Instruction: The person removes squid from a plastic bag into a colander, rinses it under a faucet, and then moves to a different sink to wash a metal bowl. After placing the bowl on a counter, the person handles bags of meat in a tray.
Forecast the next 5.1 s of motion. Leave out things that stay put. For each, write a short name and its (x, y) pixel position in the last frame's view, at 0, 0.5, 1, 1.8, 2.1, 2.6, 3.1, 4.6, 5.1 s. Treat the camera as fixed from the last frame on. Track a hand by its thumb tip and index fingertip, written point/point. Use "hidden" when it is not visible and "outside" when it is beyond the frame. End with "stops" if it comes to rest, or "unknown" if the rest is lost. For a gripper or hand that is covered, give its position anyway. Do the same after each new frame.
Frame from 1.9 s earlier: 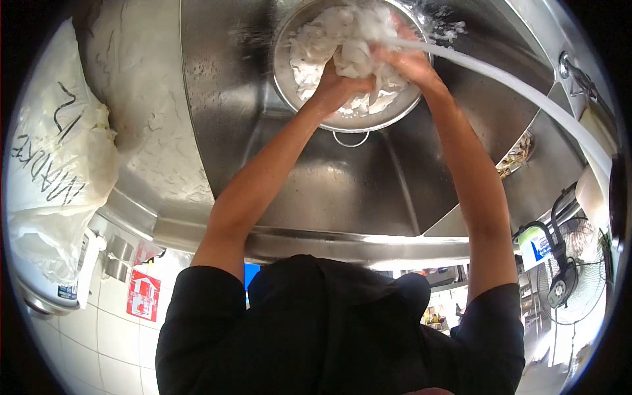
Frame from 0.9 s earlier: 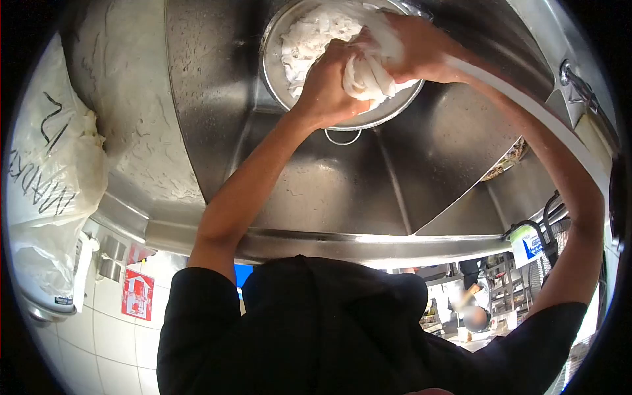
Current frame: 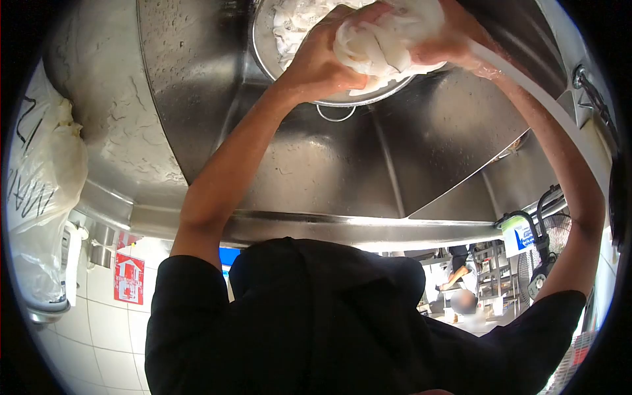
white squid pieces: (383, 41) (376, 42) (372, 59) (380, 66) (379, 35) (361, 34) (354, 33) (327, 47) (344, 41)
left hand: (361, 78)/(366, 23) (367, 69)/(376, 15) (352, 64)/(365, 32) (355, 70)/(364, 33) (358, 46)/(357, 4) (383, 23)/outside (367, 47)/(358, 17) (339, 31)/(341, 34) (354, 17)/(355, 1)
right hand: (392, 47)/(374, 1) (393, 41)/(377, 12) (392, 70)/(355, 26) (393, 74)/(363, 41) (414, 57)/(386, 32) (377, 46)/(360, 27) (366, 56)/(357, 50) (314, 12)/outside (342, 20)/outside

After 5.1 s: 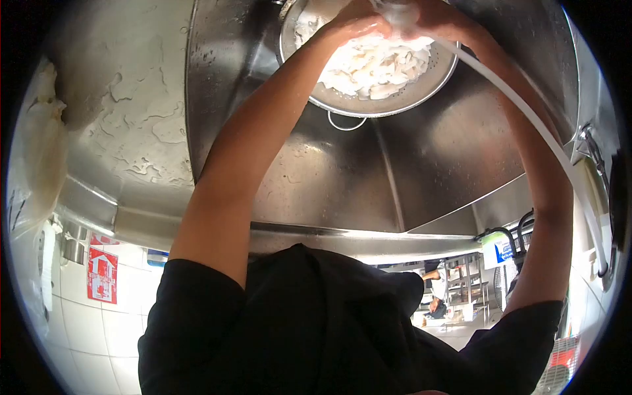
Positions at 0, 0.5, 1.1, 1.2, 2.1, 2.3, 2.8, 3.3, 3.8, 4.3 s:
white squid pieces: (375, 51) (377, 51) (387, 50) (390, 49) (402, 33) (405, 28) (395, 33) (381, 38) (380, 38) (373, 36)
left hand: (385, 28)/(389, 12) (391, 41)/(384, 8) (399, 71)/(398, 49) (413, 73)/(403, 38) (417, 48)/outside (421, 41)/outside (399, 43)/(400, 16) (388, 56)/(374, 18) (383, 51)/(382, 30) (362, 34)/(364, 22)
right hand: (392, 34)/outside (395, 44)/(378, 9) (393, 14)/outside (481, 46)/(481, 14) (485, 36)/(507, 48) (507, 28)/(508, 20) (434, 31)/(397, 0) (402, 54)/(378, 17) (395, 50)/(378, 20) (401, 10)/outside

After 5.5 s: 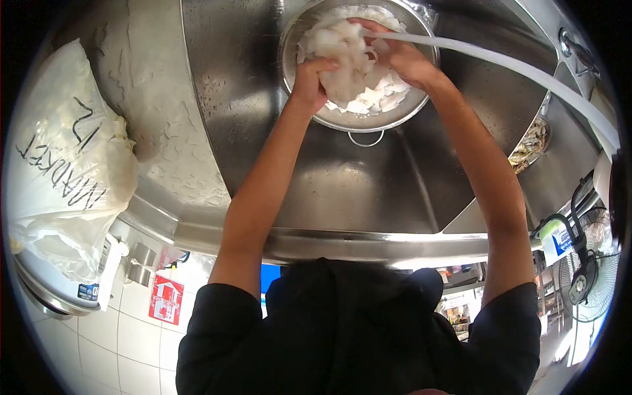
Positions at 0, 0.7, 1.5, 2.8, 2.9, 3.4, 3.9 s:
white squid pieces: (346, 59) (348, 44) (356, 52) (360, 71) (359, 69) (350, 56) (365, 64)
left hand: (339, 64)/(341, 44) (326, 59)/(336, 33) (358, 46)/(353, 25) (365, 38)/(338, 28) (360, 35)/(332, 21) (377, 69)/(381, 47) (349, 21)/(346, 22)
right hand: (372, 59)/(352, 26) (372, 68)/(380, 24) (355, 78)/(359, 41) (350, 53)/(360, 44) (353, 50)/(363, 41) (386, 29)/(386, 26) (383, 0)/(370, 1)

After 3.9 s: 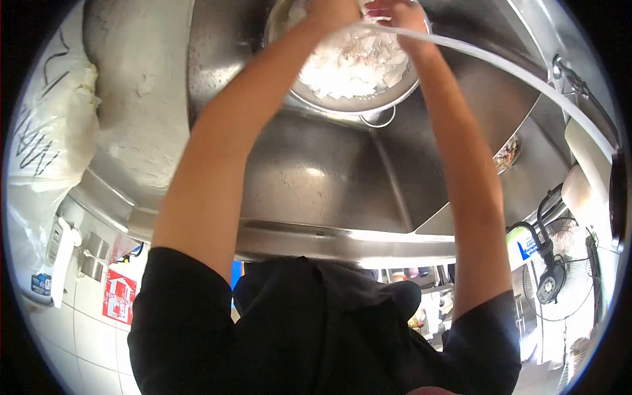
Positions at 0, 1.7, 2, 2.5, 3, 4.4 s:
white squid pieces: (354, 59) (359, 46) (359, 46) hidden hidden hidden
left hand: (349, 13)/(345, 15) (344, 74)/(362, 57) (443, 242)/(445, 223) (462, 304)/(467, 301) (483, 289)/(482, 288) (515, 258)/(516, 256)
right hand: outside (484, 190)/(492, 178) (449, 262)/(459, 259) (382, 260)/(382, 257) (411, 267)/(412, 264) (495, 256)/(494, 254)

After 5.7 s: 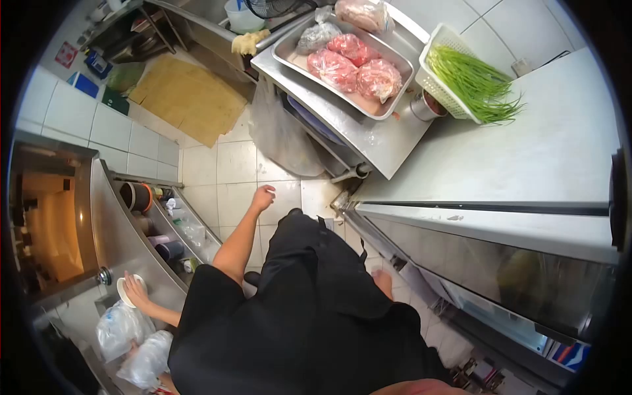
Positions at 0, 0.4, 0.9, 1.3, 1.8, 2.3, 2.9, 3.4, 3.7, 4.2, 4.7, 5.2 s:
left hand: (273, 194)/(275, 189) (288, 119)/(293, 113) (342, 81)/(344, 70) (337, 75)/(346, 69) (373, 148)/(385, 155) (382, 255)/(383, 259) (423, 309)/(420, 309) (380, 391)/(377, 391) outside outside outside outside
right hand: (374, 271)/(374, 272) (373, 81)/(378, 69) (377, 71)/(369, 61) (359, 60)/(358, 63) (364, 176)/(370, 180) (343, 316)/(346, 315) (331, 361)/(328, 360) (337, 393)/(337, 390) outside outside outside outside

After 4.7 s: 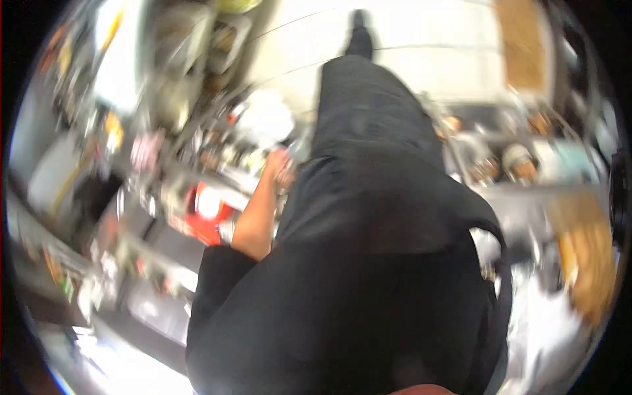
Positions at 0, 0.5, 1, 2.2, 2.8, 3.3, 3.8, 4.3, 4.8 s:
right hand: (435, 178)/(432, 178) (482, 80)/(477, 80) unknown

